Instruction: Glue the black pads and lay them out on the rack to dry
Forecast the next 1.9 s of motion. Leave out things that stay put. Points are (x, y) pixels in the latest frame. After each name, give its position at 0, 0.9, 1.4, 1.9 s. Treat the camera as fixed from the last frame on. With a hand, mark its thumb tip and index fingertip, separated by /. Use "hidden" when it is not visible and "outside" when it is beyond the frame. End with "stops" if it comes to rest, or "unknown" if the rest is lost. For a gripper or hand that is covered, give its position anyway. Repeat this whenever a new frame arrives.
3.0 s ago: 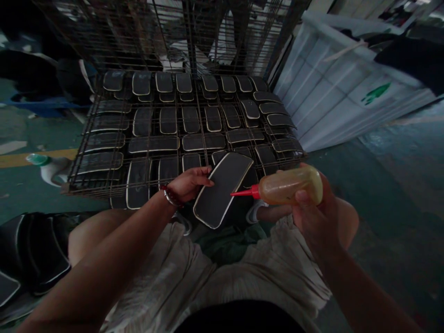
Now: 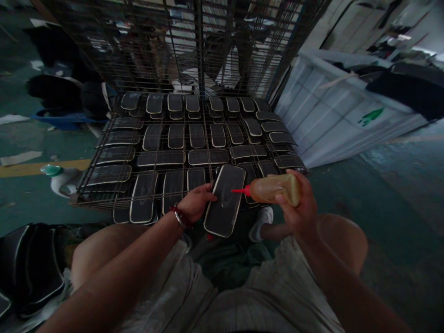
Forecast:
glue bottle with red nozzle: (273, 190) (366, 148) (382, 153) (389, 154)
black pad with white edge: (225, 200) (237, 178) (300, 148) (297, 150)
left hand: (220, 201)/(224, 190) (235, 175)/(231, 167) (299, 144)/(302, 140) (297, 144)/(300, 142)
right hand: (276, 195)/(290, 171) (386, 150)/(374, 144) (400, 156)/(387, 151) (408, 157)/(398, 150)

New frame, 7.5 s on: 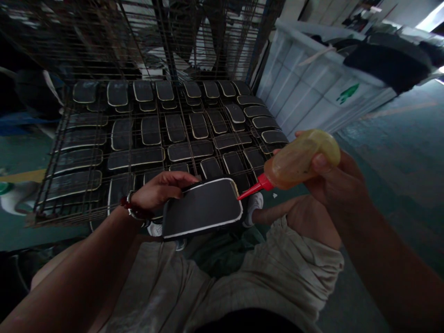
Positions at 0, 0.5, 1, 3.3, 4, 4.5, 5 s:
glue bottle with red nozzle: (300, 160) (305, 162) (303, 151) (253, 176) (241, 178) (229, 184) (229, 179)
black pad with white edge: (203, 207) (203, 200) (205, 190) (186, 167) (181, 160) (180, 159) (175, 155)
left hand: (186, 197)/(199, 184) (184, 192)/(196, 177) (188, 186)/(195, 168) (171, 166)/(172, 155) (167, 161)/(168, 150) (165, 161)/(164, 150) (161, 156)/(160, 146)
right hand: (316, 156)/(307, 137) (322, 158)/(313, 141) (316, 147)/(316, 143) (262, 180)/(271, 156) (247, 184)/(262, 159) (233, 192)/(252, 164) (242, 173)/(235, 167)

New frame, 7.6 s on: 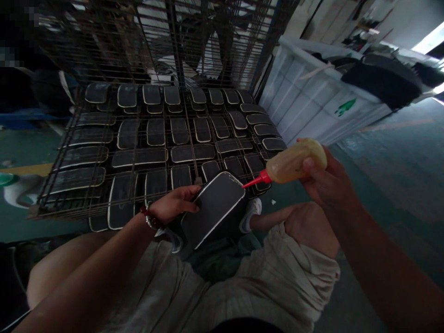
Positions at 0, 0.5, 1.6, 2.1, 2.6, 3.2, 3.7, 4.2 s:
glue bottle with red nozzle: (294, 162) (295, 167) (271, 195) (264, 215) (255, 227) (247, 175) hidden hidden
black pad with white edge: (214, 208) (214, 207) (207, 206) (202, 202) (198, 198) (207, 200) (205, 199) (208, 203)
left hand: (200, 213)/(209, 194) (203, 209)/(210, 192) (201, 200)/(209, 187) (197, 196)/(203, 187) (194, 191)/(197, 183) (203, 196)/(207, 184) (198, 198)/(206, 183) (202, 200)/(209, 184)
right hand: (306, 161)/(304, 143) (307, 163)/(306, 155) (283, 197)/(286, 176) (273, 223)/(278, 190) (264, 236)/(269, 198) (256, 175)/(262, 163) unknown

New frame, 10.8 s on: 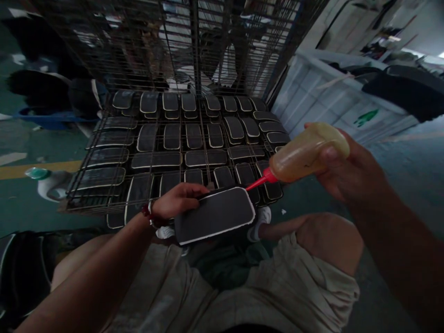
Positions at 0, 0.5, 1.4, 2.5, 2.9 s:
glue bottle with red nozzle: (307, 153) (303, 162) (304, 170) (309, 168) (299, 176)
black pad with white edge: (214, 215) (216, 220) (215, 213) (217, 199) (215, 200)
left hand: (201, 208)/(213, 200) (202, 211)/(215, 205) (199, 204)/(211, 196) (202, 195)/(207, 184) (203, 194)/(207, 183)
right hand: (324, 151)/(312, 129) (318, 158)/(309, 139) (318, 165)/(311, 152) (323, 164)/(321, 161) (315, 174)/(311, 167)

